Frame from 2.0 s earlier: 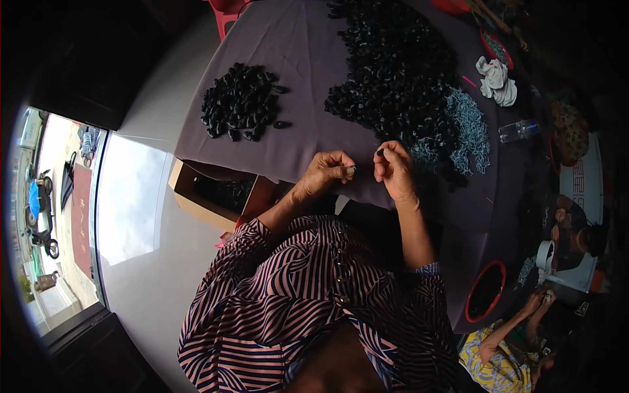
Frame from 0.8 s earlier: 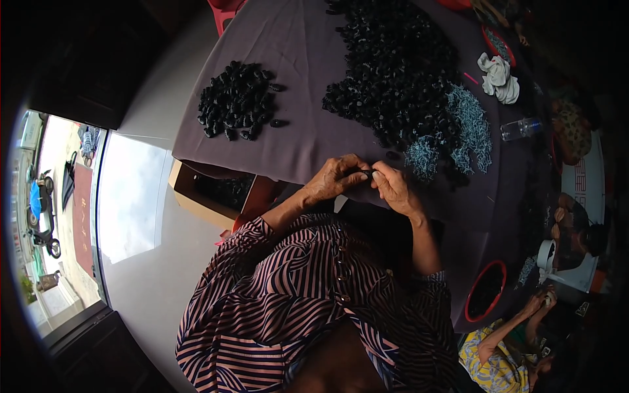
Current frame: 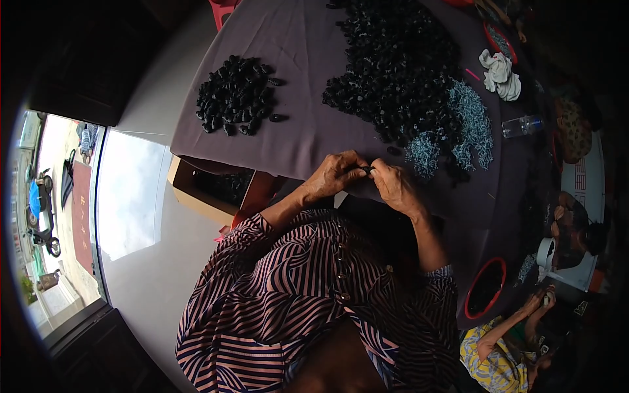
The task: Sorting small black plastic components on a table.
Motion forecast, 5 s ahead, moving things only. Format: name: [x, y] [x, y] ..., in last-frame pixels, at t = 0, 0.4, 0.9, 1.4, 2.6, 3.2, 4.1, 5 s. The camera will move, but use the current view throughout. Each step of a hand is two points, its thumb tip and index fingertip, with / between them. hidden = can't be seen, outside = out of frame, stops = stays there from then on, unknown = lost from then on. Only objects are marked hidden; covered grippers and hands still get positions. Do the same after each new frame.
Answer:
left hand: [371, 182]/[371, 178] [369, 183]/[369, 176] [368, 182]/[364, 180] [369, 178]/[367, 176] [369, 172]/[369, 170] [366, 174]/[366, 173] [372, 180]/[368, 176] [275, 119]/[274, 109]
right hand: [379, 180]/[385, 183] [379, 183]/[382, 183] [366, 189]/[375, 179] [367, 183]/[377, 176] [367, 179]/[379, 162] [367, 187]/[379, 167] [407, 164]/[408, 158] [405, 169]/[403, 158]

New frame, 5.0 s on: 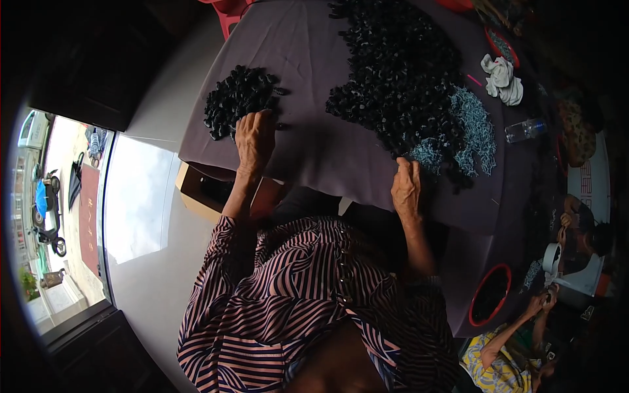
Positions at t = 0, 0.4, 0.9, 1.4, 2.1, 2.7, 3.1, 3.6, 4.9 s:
small light blue pin: hidden [399, 164] [402, 165] [403, 164] [394, 164] [377, 170] [376, 167] [376, 172] hidden
black plastic shell: hidden hidden hidden [381, 138] [372, 159] [366, 161] [370, 168] [373, 171] [378, 173]
left hand: [279, 128]/[278, 119] [309, 135]/[313, 124] [385, 159]/[394, 151] [388, 148]/[386, 147] [379, 170]/[381, 168] [377, 174]/[375, 170] [376, 181]/[377, 177] [381, 183]/[381, 180] [385, 185]/[384, 183]
right hand: [409, 179]/[407, 168] [412, 177]/[412, 181] [410, 174]/[412, 174] [413, 176]/[414, 173] [405, 174]/[406, 170] [390, 180]/[389, 178] [388, 176]/[389, 174] [389, 185]/[387, 179] [386, 143]/[393, 141]

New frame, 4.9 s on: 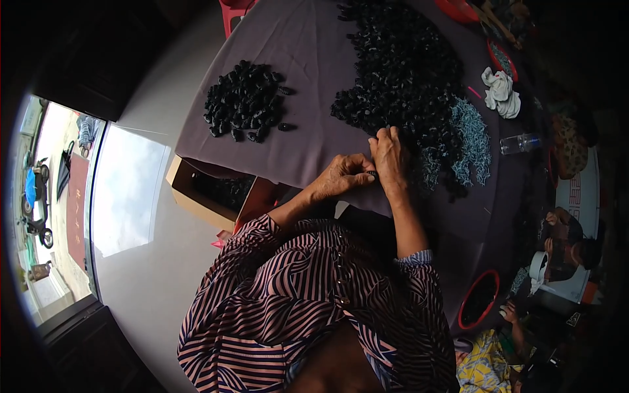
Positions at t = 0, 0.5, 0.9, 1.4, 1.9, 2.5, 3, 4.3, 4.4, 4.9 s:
black plastic cap: hidden [384, 144] [395, 163] [381, 168] [374, 171] [376, 174] [376, 178] [376, 181] [377, 182] [371, 184]
right hand: [381, 144]/[388, 143] [391, 154]/[394, 154] [403, 171]/[401, 163] [394, 176]/[391, 173] [385, 175]/[381, 176] [386, 183]/[389, 188] [385, 187]/[389, 190] [385, 190]/[387, 196] [386, 190]/[386, 199] [378, 193]/[384, 198]

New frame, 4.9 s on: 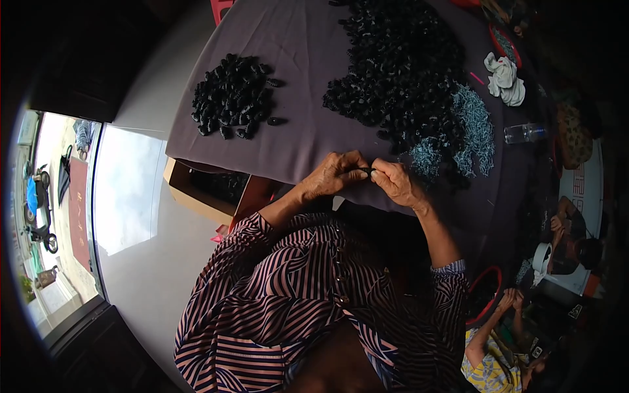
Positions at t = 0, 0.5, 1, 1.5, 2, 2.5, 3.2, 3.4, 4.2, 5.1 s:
black plastic shell: [367, 171] [368, 165] [370, 151] [367, 152] [365, 159] [364, 160] [368, 149] [365, 149] [359, 154] [358, 153]
black plastic cap: [371, 171] [373, 165] [374, 151] [372, 154] [369, 161] [368, 161] [374, 149] [370, 149] [362, 155] hidden
left hand: [373, 183]/[370, 181] [374, 181]/[370, 176] [373, 168]/[369, 162] [374, 165]/[371, 166] [372, 175]/[370, 171] [370, 174]/[369, 173] [374, 163]/[372, 162] [371, 157]/[371, 158] [362, 161]/[360, 161] [364, 164]/[358, 165]
right hand: [379, 180]/[385, 185] [383, 177]/[389, 180] [383, 161]/[388, 165] [383, 165]/[390, 168] [380, 173]/[387, 175] [377, 172]/[388, 174] [383, 164]/[385, 161] [379, 167]/[379, 155] [356, 169]/[374, 167] [362, 166]/[372, 164]

